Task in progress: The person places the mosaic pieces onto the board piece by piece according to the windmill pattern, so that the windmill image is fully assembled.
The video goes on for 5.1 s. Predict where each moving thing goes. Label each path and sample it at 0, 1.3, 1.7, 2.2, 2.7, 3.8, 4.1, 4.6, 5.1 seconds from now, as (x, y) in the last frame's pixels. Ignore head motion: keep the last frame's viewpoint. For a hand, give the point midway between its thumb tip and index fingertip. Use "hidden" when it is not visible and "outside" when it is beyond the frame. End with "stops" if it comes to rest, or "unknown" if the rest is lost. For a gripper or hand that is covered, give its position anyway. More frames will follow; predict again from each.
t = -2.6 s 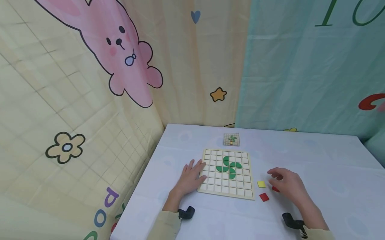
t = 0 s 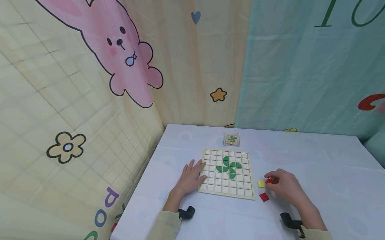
red square mosaic tile: (271, 181) (251, 175) (246, 175) (239, 174) (234, 173) (227, 174) stops
right hand: (266, 184) (247, 177) (240, 176) (235, 175) (229, 175) (222, 176) (222, 176) (222, 176) (228, 175)

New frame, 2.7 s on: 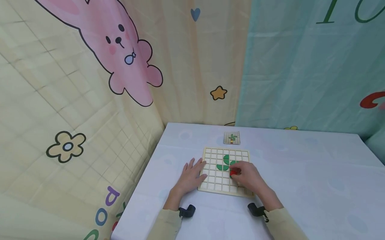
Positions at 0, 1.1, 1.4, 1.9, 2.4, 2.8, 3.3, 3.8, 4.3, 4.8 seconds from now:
red square mosaic tile: (234, 172) (227, 173) stops
right hand: (229, 173) (223, 175) (223, 174) (222, 174) (228, 174) (240, 173) (254, 176) (258, 183) (261, 185) (262, 185)

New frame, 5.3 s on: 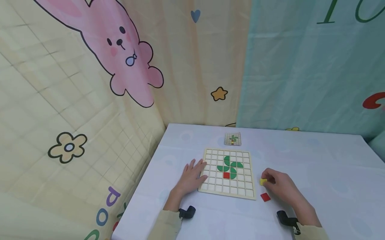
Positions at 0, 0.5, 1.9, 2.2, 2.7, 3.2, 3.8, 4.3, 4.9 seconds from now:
yellow square mosaic tile: (263, 181) (260, 180) (238, 180) (233, 181) (226, 182) stops
right hand: (262, 184) (259, 181) (236, 181) (232, 183) (225, 182) (225, 183) (227, 184) (228, 182) (237, 177)

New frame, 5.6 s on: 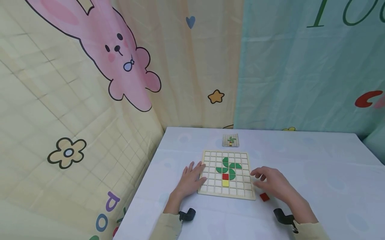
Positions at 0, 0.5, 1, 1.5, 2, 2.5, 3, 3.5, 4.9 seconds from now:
red square mosaic tile: (264, 197) (264, 197) (264, 197) (264, 195) (264, 192) (263, 190) (255, 187) (249, 186) (232, 186)
right hand: (252, 181) (259, 189) (262, 198) (263, 198) (264, 195) (260, 190) (253, 187) (246, 186) (231, 186)

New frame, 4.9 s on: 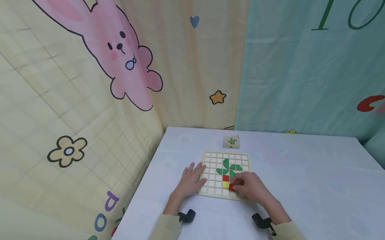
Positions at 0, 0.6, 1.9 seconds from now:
red square mosaic tile: (232, 188) (227, 190) (226, 192)

